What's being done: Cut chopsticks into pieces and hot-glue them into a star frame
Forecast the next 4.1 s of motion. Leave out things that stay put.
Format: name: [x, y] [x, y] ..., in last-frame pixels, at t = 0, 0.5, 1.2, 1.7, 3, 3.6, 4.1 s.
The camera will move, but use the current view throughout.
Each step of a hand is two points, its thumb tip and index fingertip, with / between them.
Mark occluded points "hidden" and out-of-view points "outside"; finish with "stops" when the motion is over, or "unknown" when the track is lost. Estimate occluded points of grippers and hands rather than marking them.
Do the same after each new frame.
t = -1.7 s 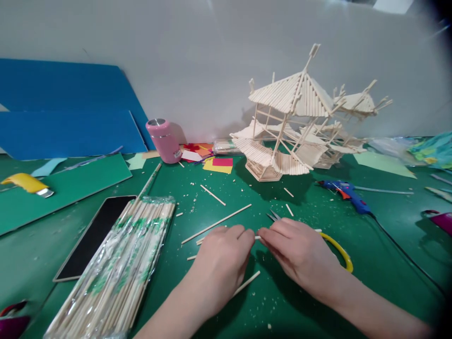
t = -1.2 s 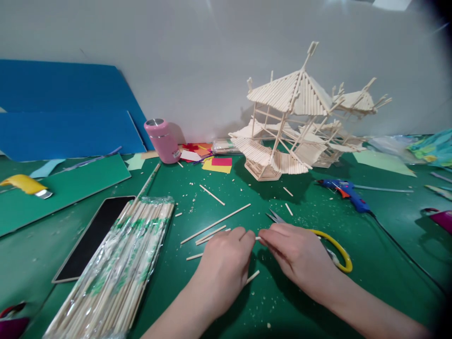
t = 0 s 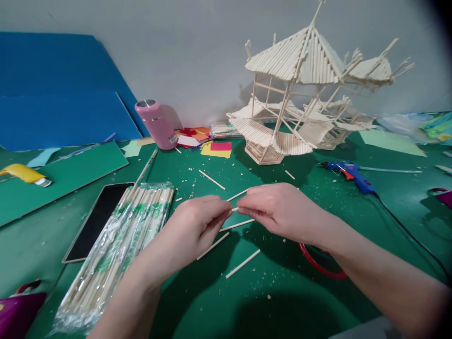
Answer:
wooden chopstick: [235, 209] [263, 208] [229, 220] [232, 223] [244, 222] [244, 210] [238, 173]
short wooden chopstick piece: hidden [202, 180] [227, 200] [233, 211] [247, 209] [247, 209] [247, 178]
left hand: [230, 213]/[233, 223] [211, 182]/[215, 179] [239, 195]/[240, 201] [246, 198]/[247, 205] [253, 207]/[259, 216] [237, 214]/[239, 228] [234, 194]/[230, 183]
right hand: [242, 211]/[241, 217] [247, 187]/[237, 193] [240, 198]/[237, 198] [243, 200]/[236, 197] [255, 186]/[255, 195] [248, 213]/[244, 216] [255, 189]/[251, 193]

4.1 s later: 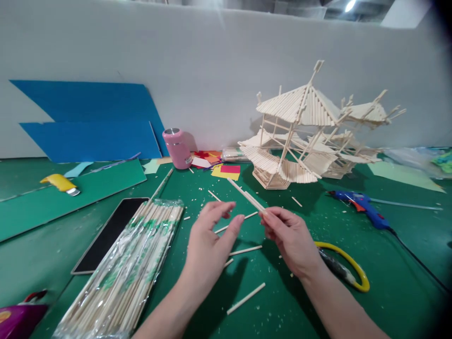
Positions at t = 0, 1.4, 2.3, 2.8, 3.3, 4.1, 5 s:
red and yellow handled scissors: [328, 262] [328, 262] [328, 262] [328, 262] [328, 262] [314, 266] [332, 278]
wooden chopstick: [247, 197] [258, 231] [256, 233] [256, 232] [255, 232] [221, 201] [240, 254]
short wooden chopstick piece: [256, 202] [253, 252] [252, 257] [251, 253] [249, 250] [221, 217] [235, 274]
left hand: [243, 216]/[239, 205] [268, 238]/[269, 247] [261, 238]/[266, 247] [263, 237]/[267, 246] [262, 233]/[266, 239] [227, 205]/[230, 204] [247, 250]/[251, 257]
right hand: [263, 214]/[259, 217] [255, 223]/[248, 227] [251, 226]/[245, 228] [254, 223]/[249, 230] [255, 225]/[256, 234] [302, 239]/[298, 229] [354, 290]/[330, 263]

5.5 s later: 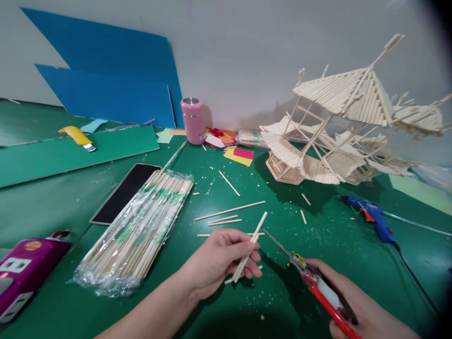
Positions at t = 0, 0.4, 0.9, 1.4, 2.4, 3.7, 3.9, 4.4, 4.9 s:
red and yellow handled scissors: [311, 277] [312, 280] [314, 289] [315, 290] [314, 287] [310, 289] [308, 288] [313, 272] [313, 277]
wooden chopstick: [251, 246] [257, 248] [267, 262] [269, 263] [268, 257] [267, 254] [269, 249] [266, 236] [270, 237]
short wooden chopstick piece: [241, 264] [246, 267] [254, 279] [255, 281] [255, 274] [251, 270] [250, 267] [247, 261] [251, 227]
left hand: [261, 244]/[261, 253] [267, 248]/[266, 258] [278, 263]/[279, 273] [280, 264]/[281, 276] [281, 259]/[278, 270] [284, 260]/[276, 269] [282, 254]/[275, 271] [267, 253]/[255, 267] [260, 226]/[255, 245]
right hand: [319, 316]/[300, 264] [322, 323]/[300, 270] [335, 338]/[299, 281] [342, 338]/[304, 282] [331, 324]/[303, 281] [317, 329]/[301, 302] [311, 328]/[296, 300] [315, 304]/[300, 266] [318, 313]/[301, 274]

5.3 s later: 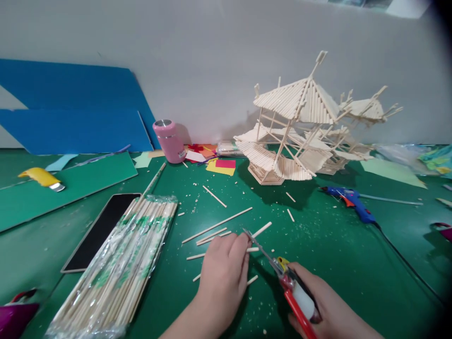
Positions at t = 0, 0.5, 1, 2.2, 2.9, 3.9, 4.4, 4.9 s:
red and yellow handled scissors: [286, 281] [275, 293] [281, 296] [280, 287] [278, 281] [275, 278] [274, 276] [277, 279]
wooden chopstick: [253, 237] [245, 247] [245, 251] [244, 249] [244, 245] [241, 243] stops
short wooden chopstick piece: [251, 250] [245, 272] [242, 275] [230, 263] [234, 268] [225, 253] [223, 254] [224, 257]
left hand: [244, 249]/[251, 247] [234, 262]/[243, 257] [234, 266]/[243, 268] [239, 257]/[237, 282] [237, 257]/[240, 275] [239, 249]/[237, 269] [237, 247]/[236, 261] [241, 249]/[237, 265]
right hand: [286, 313]/[280, 291] [271, 333]/[265, 287] [275, 321]/[269, 288] [273, 296]/[271, 283] [273, 287]/[271, 278] [271, 290]/[272, 282] [268, 283]/[268, 279] [272, 286]/[270, 283]

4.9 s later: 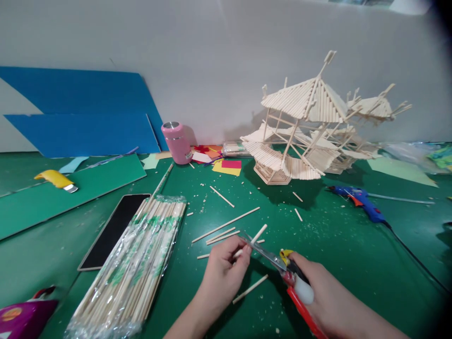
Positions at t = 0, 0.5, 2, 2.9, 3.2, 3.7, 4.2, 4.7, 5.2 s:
red and yellow handled scissors: [290, 277] [288, 272] [319, 244] stops
wooden chopstick: [253, 241] [252, 239] [251, 246] [252, 244] [258, 253] [237, 231] [249, 246] [252, 262] [255, 264]
short wooden chopstick piece: [237, 254] [234, 247] [252, 258] [254, 257] [251, 261] [227, 235] [244, 246] [250, 257] [253, 263]
left hand: [254, 246]/[249, 262] [253, 243]/[249, 254] [244, 251]/[246, 252] [245, 251]/[249, 249] [253, 256]/[258, 265] [240, 231]/[245, 229] [260, 247]/[259, 258] [265, 256]/[264, 275] [269, 261]/[272, 287]
right hand: [285, 284]/[282, 281] [286, 282]/[284, 274] [257, 250]/[257, 253] [258, 248]/[254, 252] [264, 259]/[266, 271] [267, 224]/[261, 220] [255, 243]/[246, 244] [256, 248]/[250, 245] [258, 251]/[251, 246]

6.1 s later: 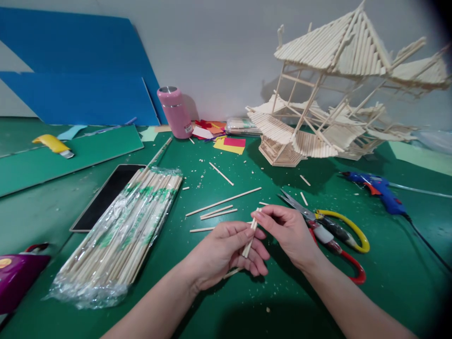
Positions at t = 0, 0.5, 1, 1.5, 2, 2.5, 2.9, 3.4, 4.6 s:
wooden chopstick: [251, 235] [251, 235] [250, 236] [252, 232] [252, 233] [249, 229] [247, 226] [240, 223] [236, 221]
short wooden chopstick piece: [249, 234] [248, 234] [247, 236] [249, 231] [249, 232] [210, 231] [210, 236] [209, 232] [214, 226]
left hand: [256, 230]/[265, 242] [256, 228]/[265, 239] [257, 228]/[263, 243] [261, 230]/[263, 248] [263, 230]/[263, 255] [197, 237]/[205, 236] [197, 238]/[204, 234] [199, 238]/[204, 232] [204, 231]/[208, 233]
right hand: [255, 216]/[256, 226] [255, 216]/[257, 226] [253, 216]/[256, 227] [255, 220]/[253, 228] [257, 221]/[256, 225] [265, 228]/[262, 229] [261, 226]/[256, 227] [253, 221]/[247, 219] [250, 221]/[244, 223]

